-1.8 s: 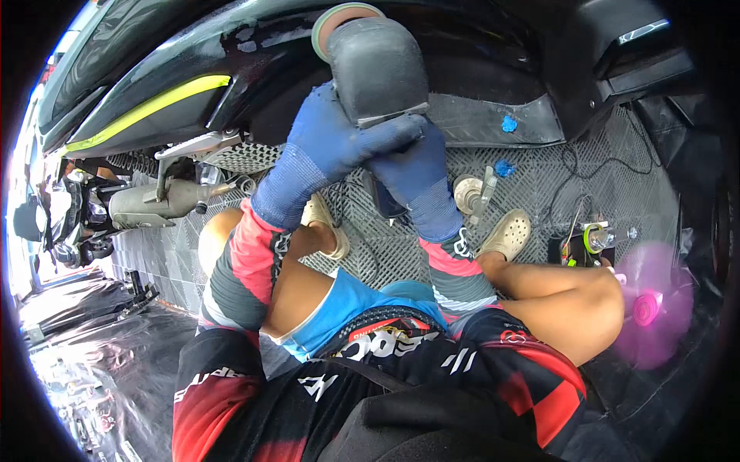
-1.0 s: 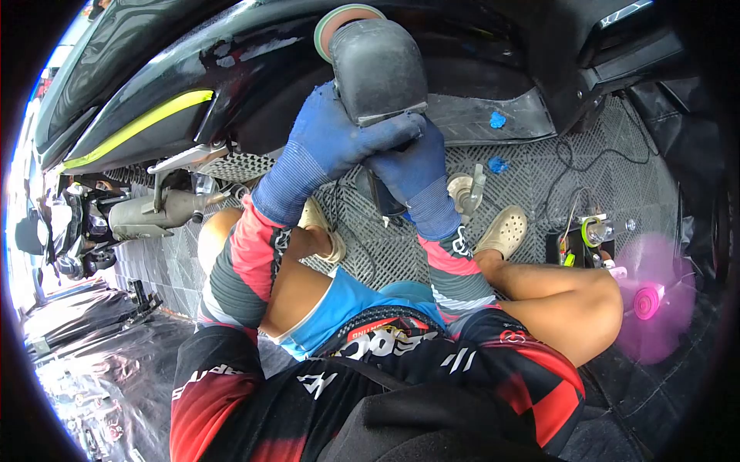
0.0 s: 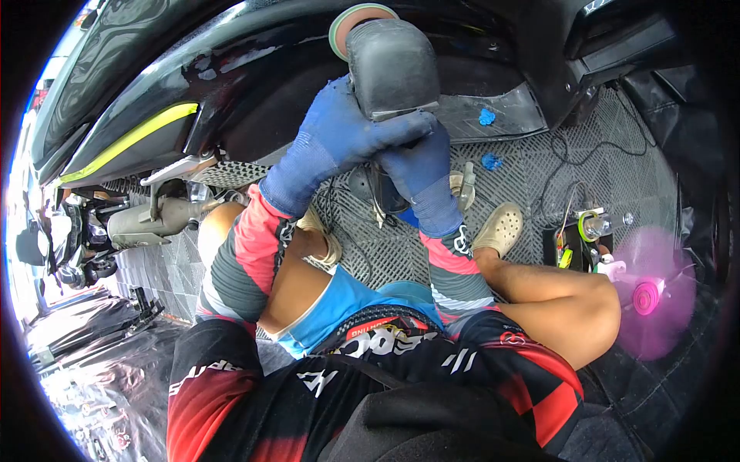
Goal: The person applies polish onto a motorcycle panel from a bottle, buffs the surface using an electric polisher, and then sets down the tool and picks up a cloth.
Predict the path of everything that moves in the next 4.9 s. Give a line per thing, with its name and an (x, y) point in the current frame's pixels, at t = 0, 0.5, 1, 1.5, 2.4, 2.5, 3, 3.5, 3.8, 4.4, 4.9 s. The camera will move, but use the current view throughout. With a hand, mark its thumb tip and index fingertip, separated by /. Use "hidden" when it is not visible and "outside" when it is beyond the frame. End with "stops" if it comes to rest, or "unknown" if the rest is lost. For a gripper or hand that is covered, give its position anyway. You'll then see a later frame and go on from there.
black electric polisher with round pad: (394, 81) (344, 92) (350, 90) (348, 90) (358, 83) (362, 86) (364, 83) (357, 85) (392, 89) (326, 108) (366, 83)
left hand: (425, 125)/(403, 99) (387, 129)/(345, 92) (375, 136)/(348, 92) (376, 139)/(363, 102) (389, 132)/(377, 100) (386, 132)/(377, 102) (388, 129)/(383, 102) (390, 133)/(382, 104) (405, 134)/(399, 102) (352, 157)/(338, 114) (383, 136)/(376, 101)
right hand: (367, 137)/(379, 118) (332, 162)/(337, 126) (314, 160)/(323, 123) (334, 150)/(342, 124) (338, 150)/(362, 104) (343, 150)/(361, 115) (343, 148)/(366, 103) (343, 147)/(362, 102) (365, 142)/(374, 128) (315, 160)/(321, 135) (349, 144)/(357, 125)

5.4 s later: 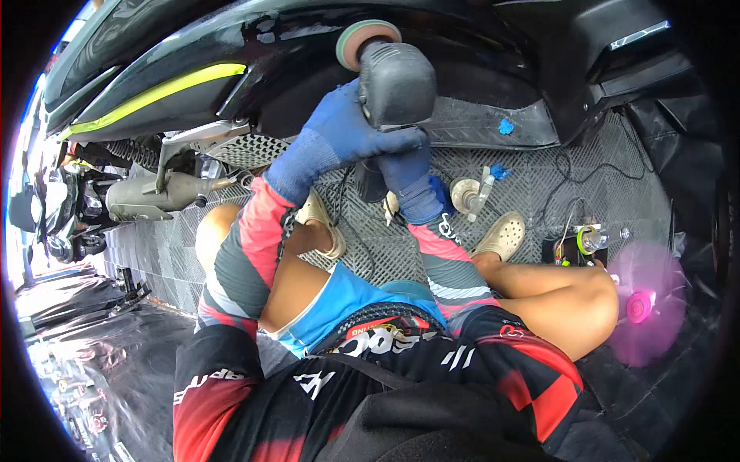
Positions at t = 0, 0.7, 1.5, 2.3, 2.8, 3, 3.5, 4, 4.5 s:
black electric polisher with round pad: (397, 92) (433, 90) (374, 100) (407, 89) (401, 90) (404, 96) (400, 91) (421, 92) (386, 97)
left hand: (417, 139)/(397, 95) (445, 133)/(433, 92) (396, 145)/(370, 97) (403, 144)/(392, 91) (407, 143)/(397, 90) (414, 144)/(399, 85) (409, 140)/(396, 81) (427, 136)/(420, 82) (398, 146)/(386, 89)
right hand: (360, 143)/(370, 123) (389, 131)/(397, 121) (338, 148)/(345, 130) (369, 125)/(381, 102) (355, 134)/(366, 115) (359, 130)/(372, 105) (356, 123)/(368, 100) (374, 122)/(384, 101) (340, 126)/(351, 105)

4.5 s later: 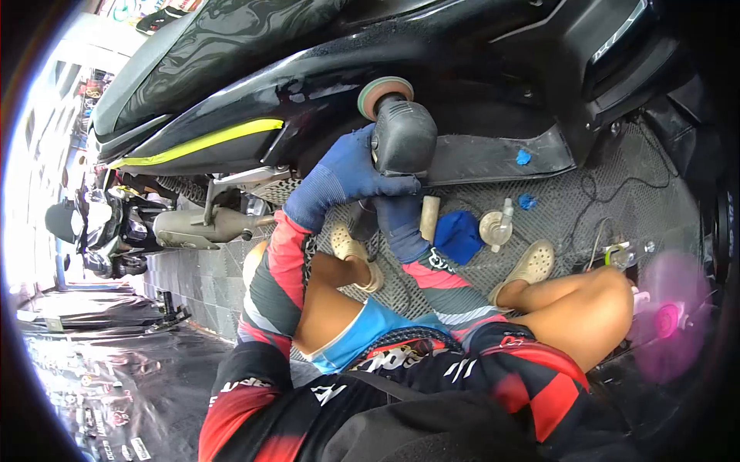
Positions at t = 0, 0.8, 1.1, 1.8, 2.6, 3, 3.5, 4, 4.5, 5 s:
black electric polisher with round pad: (404, 143) (400, 139) (403, 141) (398, 143) (421, 136) (431, 134) (401, 142) (438, 132) (435, 133) (402, 140)
left hand: (413, 187)/(403, 135) (415, 180)/(414, 144) (415, 182)/(416, 149) (413, 185)/(408, 147) (435, 179)/(430, 140) (439, 176)/(437, 142) (415, 185)/(408, 143) (447, 173)/(444, 141) (449, 176)/(441, 137) (418, 185)/(410, 141)
right hand: (367, 170)/(377, 151) (368, 171)/(382, 158) (369, 169)/(384, 156) (365, 173)/(381, 158) (381, 171)/(398, 151) (392, 166)/(405, 154) (366, 179)/(381, 160) (394, 168)/(410, 153) (391, 167)/(407, 154) (363, 181)/(381, 159)

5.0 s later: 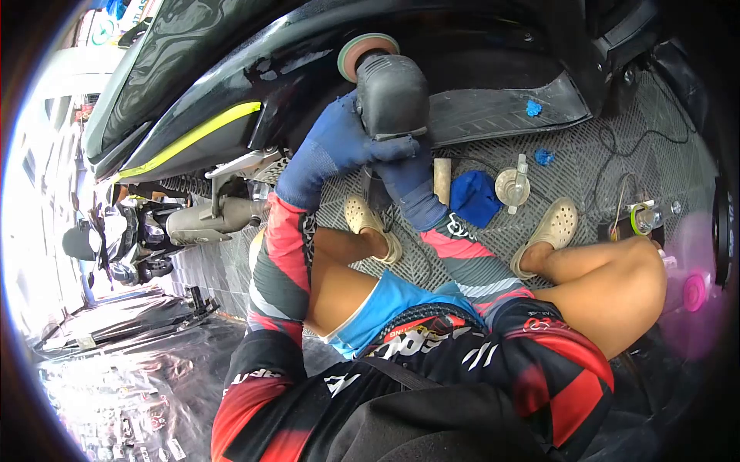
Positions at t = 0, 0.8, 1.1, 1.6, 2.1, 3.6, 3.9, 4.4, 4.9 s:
black electric polisher with round pad: (392, 100) (410, 94) (392, 103) (389, 107) (461, 82) (422, 90) (478, 76) (520, 72) (399, 101)
left hand: (413, 147)/(401, 101) (423, 140)/(418, 103) (412, 150)/(401, 102) (406, 151)/(395, 111) (472, 126)/(464, 91) (449, 137)/(426, 91) (496, 119)/(479, 78) (525, 112)/(508, 81) (420, 145)/(386, 96)
right hand: (357, 151)/(374, 125) (371, 145)/(384, 127) (358, 146)/(374, 126) (360, 160)/(370, 138) (412, 125)/(425, 105) (383, 137)/(395, 122) (432, 111)/(446, 93) (479, 89)/(492, 77) (367, 135)/(374, 111)

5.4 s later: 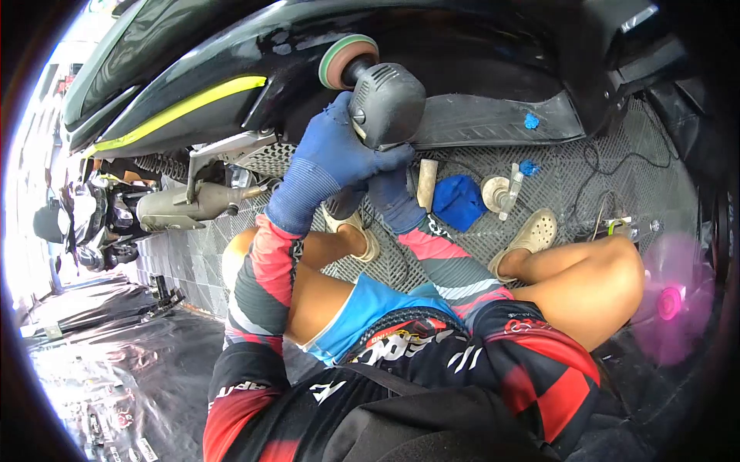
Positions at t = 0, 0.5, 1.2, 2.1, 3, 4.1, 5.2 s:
black electric polisher with round pad: (385, 109) (480, 87) (468, 90) (455, 80) (405, 90) (452, 81) (490, 75)
left hand: (403, 149)/(369, 99) (495, 130)/(473, 81) (477, 134)/(447, 80) (454, 133)/(424, 88) (400, 145)/(368, 96) (452, 132)/(421, 84) (499, 122)/(461, 70)
right hand: (347, 143)/(357, 117) (437, 110)/(446, 92) (449, 111)/(449, 93) (414, 107)/(414, 90) (384, 119)/(394, 100) (402, 117)/(419, 95) (447, 98)/(461, 85)

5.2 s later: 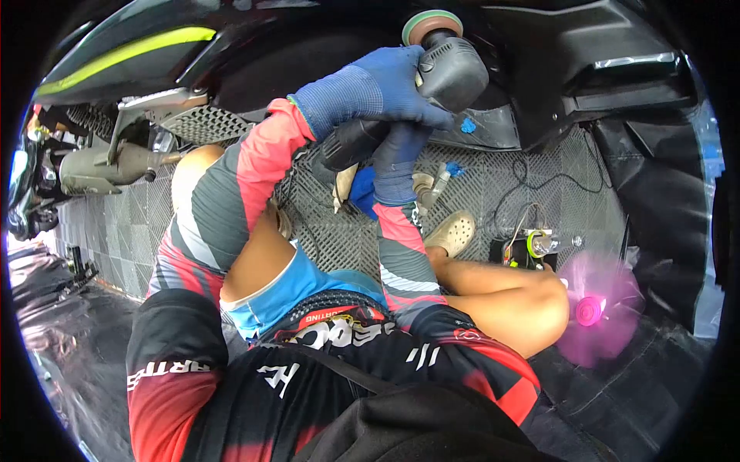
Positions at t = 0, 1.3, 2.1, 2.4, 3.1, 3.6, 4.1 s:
black electric polisher with round pad: (449, 77) (320, 77) (305, 62) (278, 61) (238, 94) (294, 60) (288, 61)
left hand: (448, 123)/(420, 66) (323, 132)/(300, 71) (334, 102)/(315, 63) (300, 78)/(290, 51) (245, 117)/(250, 84) (307, 81)/(294, 53) (307, 86)/(286, 55)
right hand: (399, 89)/(414, 80) (280, 121)/(285, 96) (296, 124)/(304, 95) (301, 124)/(316, 98) (264, 160)/(279, 102) (324, 127)/(334, 85) (313, 128)/(326, 91)

